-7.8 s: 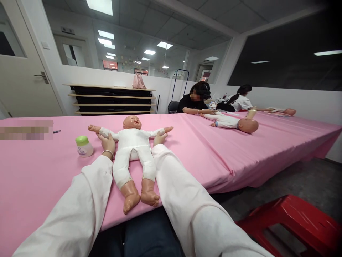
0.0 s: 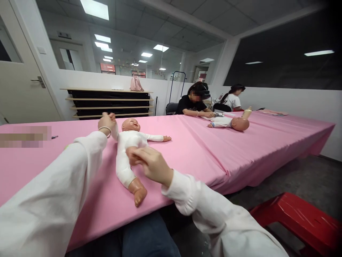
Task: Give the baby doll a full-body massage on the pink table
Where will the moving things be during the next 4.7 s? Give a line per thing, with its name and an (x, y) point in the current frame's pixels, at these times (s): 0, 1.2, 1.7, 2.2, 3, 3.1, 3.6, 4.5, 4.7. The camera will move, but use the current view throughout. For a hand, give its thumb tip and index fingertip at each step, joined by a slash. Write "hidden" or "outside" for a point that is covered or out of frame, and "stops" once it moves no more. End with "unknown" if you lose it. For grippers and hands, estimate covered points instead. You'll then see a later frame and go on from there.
left hand: (117, 120)/(111, 119) (133, 132)/(133, 131) (109, 142)/(106, 148) unknown
right hand: (139, 159)/(130, 154) (127, 164)/(123, 163) (165, 194)/(162, 189) (172, 185)/(172, 175) (159, 137)/(155, 137) (162, 134)/(159, 133) (165, 130)/(165, 128) (163, 127)/(163, 126) (151, 121)/(150, 118)

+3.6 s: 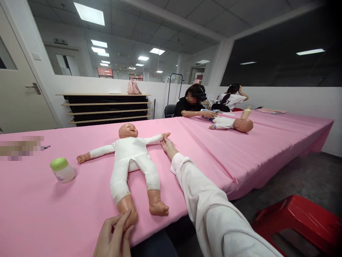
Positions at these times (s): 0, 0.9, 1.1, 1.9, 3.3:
left hand: (123, 221)/(128, 208) (112, 213)/(121, 204) (126, 175)/(137, 172) (119, 210)/(132, 202) (145, 157)/(151, 159)
right hand: (164, 134)/(164, 132) (162, 132)/(161, 129) (149, 126)/(148, 122) unknown

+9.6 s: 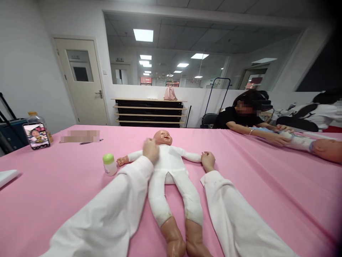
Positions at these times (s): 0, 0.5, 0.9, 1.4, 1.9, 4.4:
left hand: (158, 144)/(160, 142) (131, 150)/(129, 151) (128, 148)/(127, 141) (135, 149)/(132, 144) (134, 148)/(133, 143) (155, 233)/(161, 211)
right hand: (204, 153)/(204, 153) (165, 137)/(165, 127) (125, 154)/(123, 154) (135, 143)/(131, 144) (135, 145)/(131, 145) (144, 236)/(144, 239)

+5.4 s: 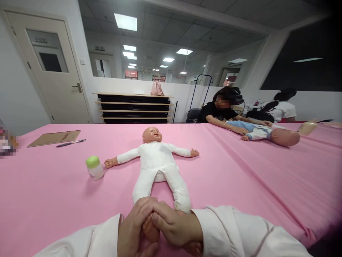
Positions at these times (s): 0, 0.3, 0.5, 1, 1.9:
left hand: (156, 243)/(156, 205) (156, 236)/(164, 218) outside/(168, 245) (206, 233)/(217, 215) (205, 211)/(203, 202)
right hand: (150, 214)/(137, 223) outside/(164, 218) outside/(184, 231) (218, 222)/(216, 199) (203, 196)/(192, 192)

